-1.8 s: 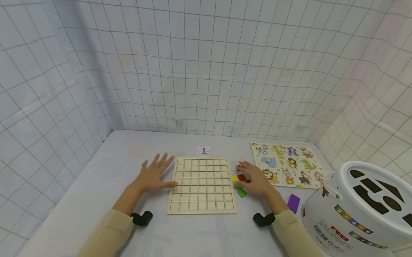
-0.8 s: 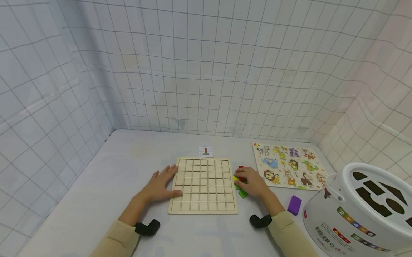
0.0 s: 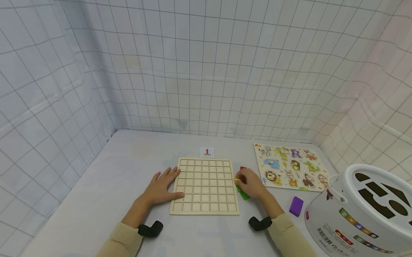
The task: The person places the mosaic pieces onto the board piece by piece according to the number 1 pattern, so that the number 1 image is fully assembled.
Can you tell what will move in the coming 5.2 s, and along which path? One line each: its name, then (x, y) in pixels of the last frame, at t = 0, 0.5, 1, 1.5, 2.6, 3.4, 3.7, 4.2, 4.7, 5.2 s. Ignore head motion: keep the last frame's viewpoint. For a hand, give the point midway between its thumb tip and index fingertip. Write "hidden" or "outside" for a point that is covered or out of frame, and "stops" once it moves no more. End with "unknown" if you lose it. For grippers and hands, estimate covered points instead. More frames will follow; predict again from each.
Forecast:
yellow square mosaic tile: (238, 180) (234, 176) (228, 175) (222, 173) (208, 168) (200, 168) stops
right hand: (229, 181) (225, 177) (218, 175) (213, 173) (200, 168) (192, 167) (191, 167) (191, 168) (194, 168) (206, 169)

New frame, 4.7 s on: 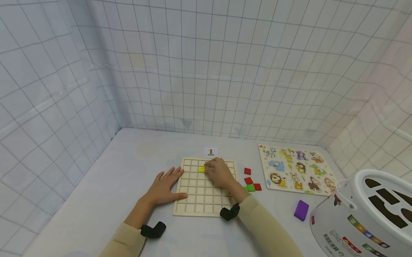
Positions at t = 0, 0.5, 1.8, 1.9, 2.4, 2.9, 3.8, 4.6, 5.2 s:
red square mosaic tile: (247, 171) (247, 171) (247, 171) (247, 171) (248, 171) (247, 172) (232, 169) (220, 168) (211, 168)
right hand: (198, 168) (209, 170) (240, 170) (240, 170) (240, 170) (240, 171) (226, 168) (215, 166) (206, 166)

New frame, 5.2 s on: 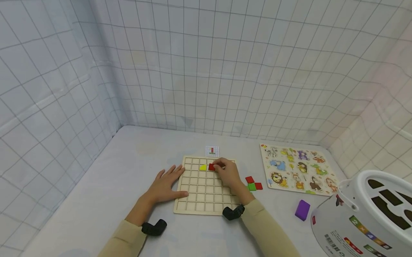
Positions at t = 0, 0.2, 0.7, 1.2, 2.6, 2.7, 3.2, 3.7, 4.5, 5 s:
red square mosaic tile: (250, 180) (250, 180) (250, 180) (250, 180) (250, 180) (250, 180) (250, 180) (250, 179) (246, 179) (238, 177)
right hand: (207, 165) (205, 165) (205, 165) (205, 166) (234, 171) (237, 171) (242, 177) (241, 178) (238, 175) (230, 173)

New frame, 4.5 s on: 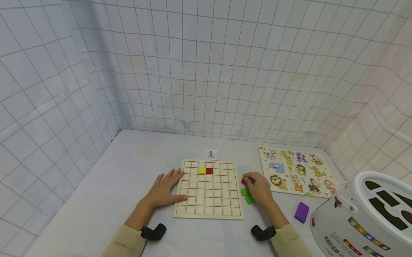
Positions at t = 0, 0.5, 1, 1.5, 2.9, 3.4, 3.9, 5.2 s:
red square mosaic tile: (245, 181) (237, 179) (229, 179) (222, 178) (210, 178) stops
right hand: (237, 177) (229, 175) (222, 175) (214, 174) (203, 175) (203, 176) (207, 176) (233, 183)

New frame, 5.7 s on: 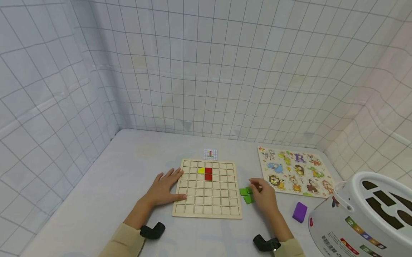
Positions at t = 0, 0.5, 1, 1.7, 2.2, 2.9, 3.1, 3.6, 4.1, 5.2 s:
red square mosaic tile: (256, 189) (256, 189) (256, 189) (256, 190) (256, 192) (237, 186) (233, 185) (221, 183) (210, 183) (208, 185)
right hand: (243, 182) (248, 185) (248, 188) (248, 190) (250, 189) (231, 181) (227, 180) (214, 179) (203, 179) (202, 181)

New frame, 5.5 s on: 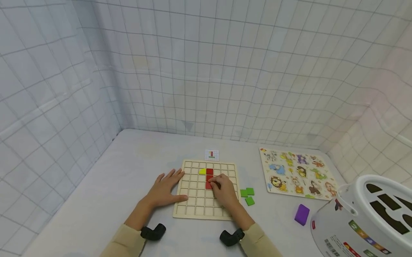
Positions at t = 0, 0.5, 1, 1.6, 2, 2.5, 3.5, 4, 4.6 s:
green square mosaic tile: (250, 191) (250, 191) (250, 191) (250, 191) (250, 191) (250, 191) (251, 190) (248, 191) (232, 190)
right hand: (203, 182) (202, 183) (203, 183) (215, 187) (228, 188) (242, 188) (244, 190) (244, 187) (226, 187)

